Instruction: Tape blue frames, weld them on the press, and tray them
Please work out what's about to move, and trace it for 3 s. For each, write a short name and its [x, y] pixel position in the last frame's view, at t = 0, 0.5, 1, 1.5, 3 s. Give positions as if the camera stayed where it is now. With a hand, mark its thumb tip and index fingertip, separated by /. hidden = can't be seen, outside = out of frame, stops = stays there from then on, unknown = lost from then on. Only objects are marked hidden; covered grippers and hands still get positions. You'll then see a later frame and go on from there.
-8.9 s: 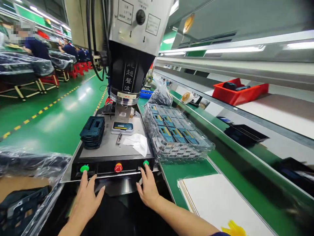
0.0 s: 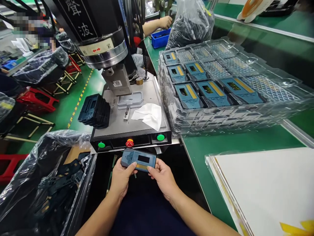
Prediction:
blue plastic frame with yellow strip: [139, 160] [138, 161] [137, 160] [138, 161] [139, 171]
left hand: [136, 161]/[131, 158] [128, 157]/[129, 157] [127, 157]/[128, 157] [127, 158]/[128, 157] [133, 162]/[136, 157]
right hand: [147, 166]/[148, 161] [150, 161]/[147, 161] [151, 161]/[147, 160] [151, 161]/[147, 160] [144, 172]/[141, 164]

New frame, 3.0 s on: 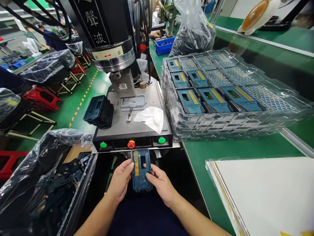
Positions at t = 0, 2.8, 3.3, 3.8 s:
blue plastic frame with yellow strip: [142, 170] [192, 62] [189, 62] [187, 63]
right hand: [146, 173]/[142, 165] [206, 47]/[198, 53] [189, 53]/[188, 59] [124, 103]/[125, 104]

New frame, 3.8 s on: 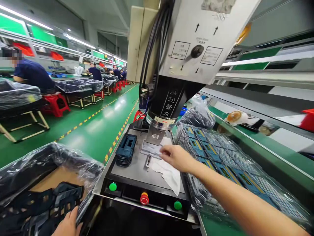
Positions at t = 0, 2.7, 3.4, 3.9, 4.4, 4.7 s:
blue plastic frame: [127, 145] hidden outside [147, 235] [145, 235] outside
right hand: [161, 156]/[160, 155] outside/[200, 229] [147, 234]/[147, 232] outside [155, 229]/[151, 226] outside/[148, 221]

